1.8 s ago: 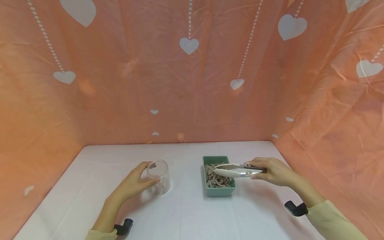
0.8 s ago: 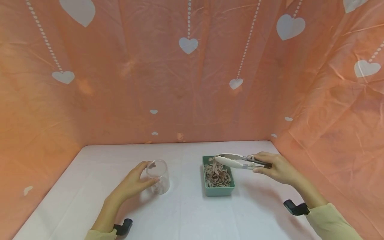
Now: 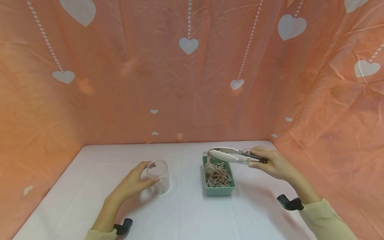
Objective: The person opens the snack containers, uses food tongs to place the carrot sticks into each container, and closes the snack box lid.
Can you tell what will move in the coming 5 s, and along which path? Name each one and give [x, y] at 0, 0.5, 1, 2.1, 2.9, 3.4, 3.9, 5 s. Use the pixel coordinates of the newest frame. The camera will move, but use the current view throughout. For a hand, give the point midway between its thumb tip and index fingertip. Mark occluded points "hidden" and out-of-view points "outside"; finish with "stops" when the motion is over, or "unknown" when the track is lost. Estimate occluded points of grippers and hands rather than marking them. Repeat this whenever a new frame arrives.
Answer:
metal food tongs with white tips: [237, 156] [226, 150] [211, 145] [183, 151] [179, 160] [180, 160] [178, 161] [227, 159]
bunch of brownish carrot sticks: [209, 156] [197, 152] [183, 149] [158, 156] [156, 170] [161, 187] stops
right hand: [245, 160] [235, 154] [220, 149] [191, 151] [186, 159] [186, 161] [185, 162] [233, 161]

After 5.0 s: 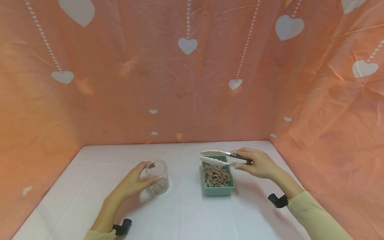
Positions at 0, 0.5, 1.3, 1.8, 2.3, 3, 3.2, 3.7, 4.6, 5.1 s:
bunch of brownish carrot sticks: hidden hidden hidden hidden hidden hidden [209, 167] [209, 165] [210, 157] [203, 155]
right hand: [231, 161] [237, 165] [232, 162] [230, 162] [230, 163] [231, 164] [232, 164] [236, 163] [241, 158] [235, 154]

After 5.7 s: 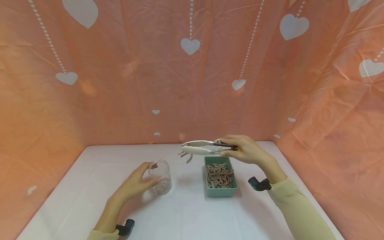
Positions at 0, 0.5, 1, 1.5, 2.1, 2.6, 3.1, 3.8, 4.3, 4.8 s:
metal food tongs with white tips: [209, 147] [187, 152] [180, 160] [180, 161] [192, 158] [215, 157] [236, 163] [242, 167] stops
bunch of brownish carrot sticks: [184, 151] [162, 159] [158, 166] hidden hidden hidden hidden hidden hidden hidden
single curved brownish carrot stick: [190, 159] [177, 188] stops
right hand: [217, 149] [195, 152] [187, 158] [186, 160] [200, 158] [222, 157] [242, 164] [247, 164] [245, 166] [248, 166]

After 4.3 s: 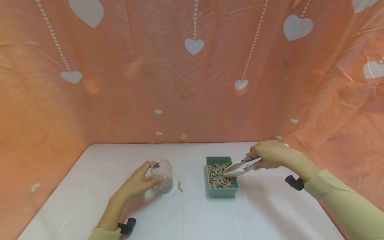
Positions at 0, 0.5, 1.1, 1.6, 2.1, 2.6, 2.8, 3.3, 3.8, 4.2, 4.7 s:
metal food tongs with white tips: [242, 167] [245, 167] [247, 163] [247, 157] [234, 152] [208, 149] [199, 147] [184, 153] [180, 160] [180, 160] [183, 157]
bunch of brownish carrot sticks: hidden hidden [228, 167] [226, 159] [212, 154] [185, 153] [176, 153] [163, 159] [162, 166] [162, 170] hidden
right hand: [247, 166] [250, 166] [254, 165] [254, 158] [242, 154] [218, 150] [208, 149] [192, 154] [188, 160] [187, 161] [190, 158]

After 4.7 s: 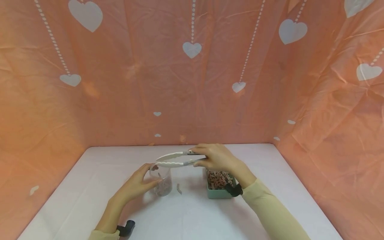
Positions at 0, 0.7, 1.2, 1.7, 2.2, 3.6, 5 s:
metal food tongs with white tips: [182, 159] [211, 154] [230, 161] [237, 171] [235, 173] [234, 172] [238, 170]
right hand: [189, 159] [218, 155] [236, 162] [242, 169] [241, 170] [239, 171] [244, 170]

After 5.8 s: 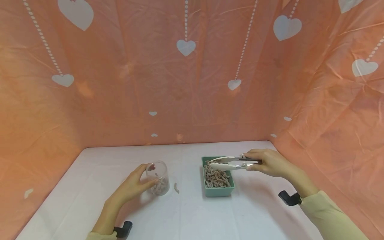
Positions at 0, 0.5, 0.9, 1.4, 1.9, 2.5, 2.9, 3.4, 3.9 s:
metal food tongs with white tips: [235, 163] [231, 160] [224, 156] [208, 153] [190, 152] [175, 157] [174, 161] stops
bunch of brownish carrot sticks: [214, 163] [211, 159] [202, 156] [186, 153] [168, 154] [154, 160] [156, 165] [156, 167] hidden
right hand: [242, 164] [239, 161] [232, 156] [217, 152] [198, 152] [183, 155] [181, 159] stops

